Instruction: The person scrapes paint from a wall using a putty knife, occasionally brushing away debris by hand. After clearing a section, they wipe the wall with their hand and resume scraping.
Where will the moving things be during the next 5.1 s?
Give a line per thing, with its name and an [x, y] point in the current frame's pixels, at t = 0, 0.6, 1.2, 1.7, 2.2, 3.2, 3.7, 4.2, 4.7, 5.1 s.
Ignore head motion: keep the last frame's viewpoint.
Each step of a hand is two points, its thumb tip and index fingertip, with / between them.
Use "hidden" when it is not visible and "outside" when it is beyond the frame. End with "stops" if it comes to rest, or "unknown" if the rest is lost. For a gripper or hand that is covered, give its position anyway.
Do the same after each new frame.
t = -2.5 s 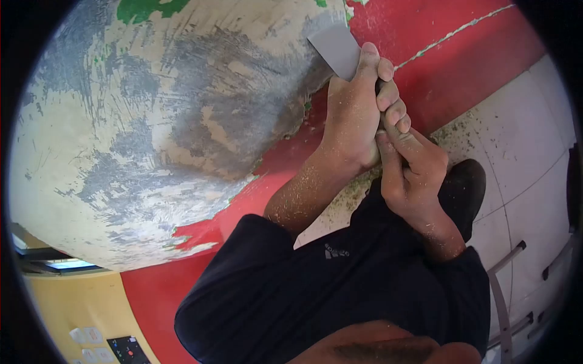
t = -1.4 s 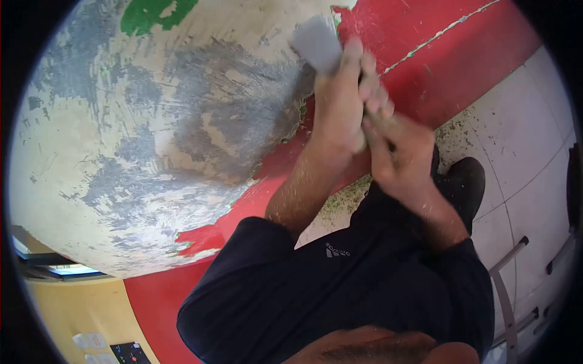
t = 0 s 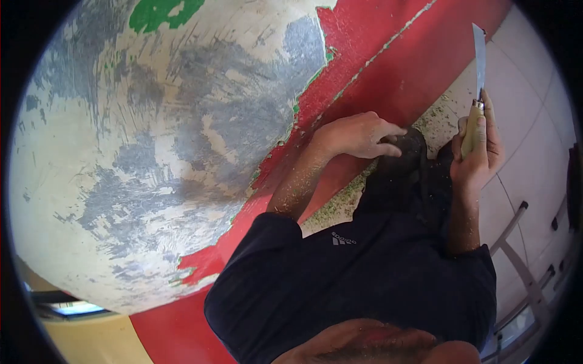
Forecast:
putty knife with wooden handle: [480, 77] [322, 78] [329, 84] [322, 76] [323, 63] [327, 100] [333, 80] [330, 81] [336, 77] [335, 70]
left hand: [395, 150]/[402, 125] [332, 73]/[355, 80] [342, 65]/[353, 87] [338, 64]/[353, 89] [337, 51]/[356, 72] [343, 84]/[356, 103] [346, 65]/[361, 88] [344, 66]/[361, 91] [352, 57]/[365, 79] [352, 58]/[365, 77]
right hand: [478, 117]/[476, 91] [353, 135]/[351, 111] [361, 129]/[355, 113] [363, 133]/[355, 119] [365, 119]/[357, 101] [359, 144]/[356, 128] [362, 134]/[359, 115] [363, 131]/[361, 115] [371, 126]/[365, 111] [368, 126]/[364, 111]

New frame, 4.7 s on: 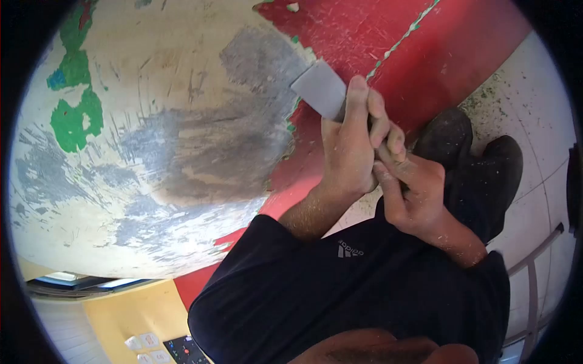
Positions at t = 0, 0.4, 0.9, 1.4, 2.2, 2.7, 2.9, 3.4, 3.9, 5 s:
putty knife with wooden handle: [328, 96] [323, 88] [324, 92] [333, 101] [312, 91] [296, 81] [281, 52] [308, 75] [316, 100] [278, 100]
left hand: [348, 65]/[371, 100] [348, 65]/[370, 95] [351, 71]/[371, 102] [344, 75]/[373, 100] [325, 58]/[355, 90] [326, 61]/[345, 101] [292, 44]/[338, 87] [327, 60]/[358, 102] [326, 62]/[358, 107] [278, 79]/[317, 121]
right hand: [381, 161]/[372, 144] [378, 158]/[372, 142] [377, 162]/[373, 149] [384, 162]/[383, 157] [371, 162]/[374, 159] [368, 165]/[374, 172] [365, 147]/[368, 152] [377, 149]/[374, 148] [375, 164]/[371, 161] [352, 170]/[341, 163]

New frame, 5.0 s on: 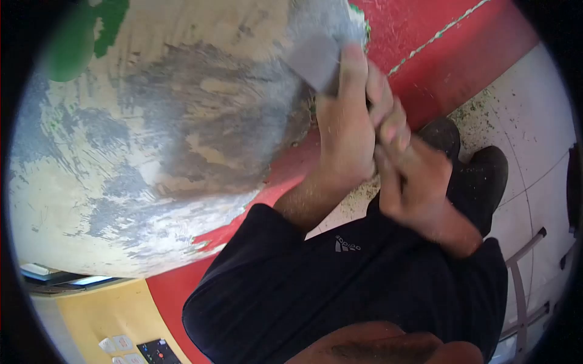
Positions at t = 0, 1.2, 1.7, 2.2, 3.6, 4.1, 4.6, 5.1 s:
putty knife with wooden handle: [322, 69] [369, 75] [366, 68] [361, 45] [351, 21] [364, 41] [459, 16] [541, 156]
left hand: [338, 44]/[368, 94] [396, 53]/[414, 76] [384, 60]/[411, 84] [383, 28]/[412, 60] outside/[405, 23] [395, 27]/[415, 58] unknown
right hand: [380, 154]/[375, 145] [406, 160]/[406, 157] [404, 155]/[402, 152] [406, 136]/[407, 137] [407, 121]/[400, 122] [412, 132]/[410, 138] [476, 72]/[461, 20] [516, 209]/[531, 173]

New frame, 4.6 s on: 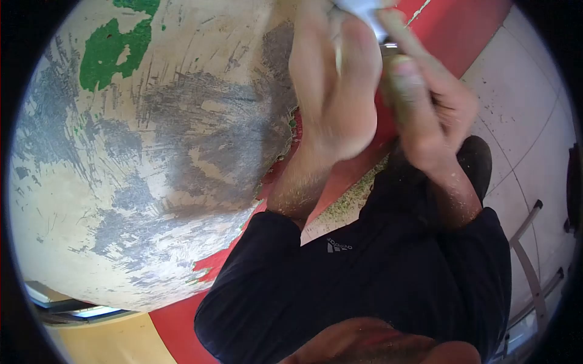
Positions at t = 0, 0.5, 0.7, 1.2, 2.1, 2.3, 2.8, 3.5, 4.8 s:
putty knife with wooden handle: [373, 23] [496, 115] [389, 134] [322, 77] [308, 56] [317, 67] [319, 64] [323, 52] [331, 80]
left hand: outside [423, 126]/[429, 108] [334, 109]/[416, 100] [332, 71]/[356, 75] [323, 38]/[350, 53] [326, 42]/[354, 60] [331, 35]/[355, 57] [338, 29]/[375, 64] [350, 66]/[373, 94]
right hand: [400, 60]/[382, 24] [485, 169]/[493, 134] [405, 187]/[410, 149] [370, 173]/[368, 133] [369, 129]/[363, 104] [369, 130]/[362, 104] [372, 129]/[362, 103] [379, 112]/[363, 86] [378, 144]/[368, 125]

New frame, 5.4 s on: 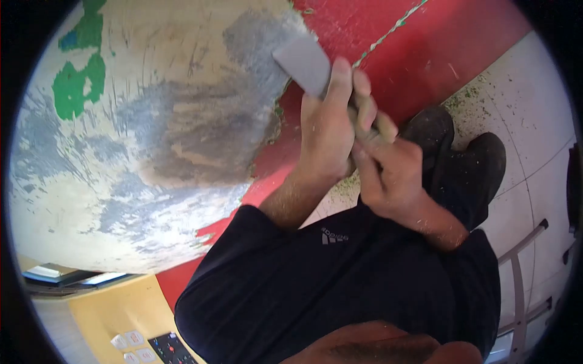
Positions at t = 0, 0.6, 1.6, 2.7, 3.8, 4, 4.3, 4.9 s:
putty knife with wooden handle: [312, 72] [310, 64] [312, 49] [299, 20] [547, 219] [548, 245] [556, 237] [236, 120]
left hand: [330, 41]/[359, 72] [333, 45]/[362, 66] [333, 48]/[362, 68] [323, 5]/[356, 28] [440, 96]/[444, 60] [391, 65]/[367, 24] [397, 144]/[395, 106] [214, 166]/[287, 90]
right hand: [360, 133]/[346, 111] [366, 136]/[350, 108] [360, 139]/[349, 117] [359, 114]/[349, 110] [514, 250]/[537, 219] [519, 267]/[541, 241] [525, 269]/[548, 237] [339, 209]/[304, 163]

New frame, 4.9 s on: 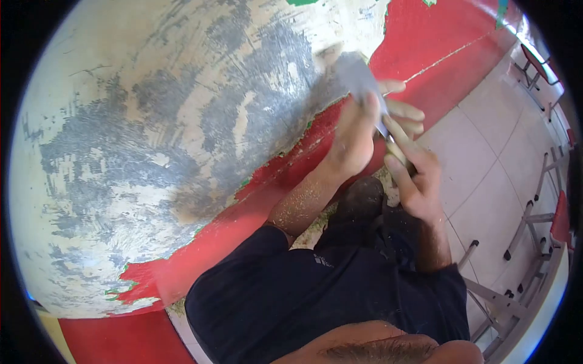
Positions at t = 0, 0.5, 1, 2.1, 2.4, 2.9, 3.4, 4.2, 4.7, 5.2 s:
putty knife with wooden handle: [364, 88] [303, 39] [316, 37] [334, 23] [336, 28] [339, 13] [334, 6] [322, 30] [338, 22] [329, 26]
left hand: [371, 94]/[398, 86] [314, 25]/[342, 35] [326, 23]/[352, 41] [350, 16]/[366, 34] [348, 20]/[366, 44] [363, 15]/[371, 33] outside/[362, 21] [330, 15]/[355, 38] [358, 18]/[372, 39] [341, 14]/[360, 43]
right hand: [394, 158]/[388, 121] [355, 113]/[345, 95] [368, 101]/[360, 80] [377, 89]/[367, 67] [371, 90]/[364, 76] [380, 84]/[373, 66] [375, 70]/[366, 53] [373, 101]/[364, 97] [374, 95]/[366, 74] [370, 109]/[366, 104]

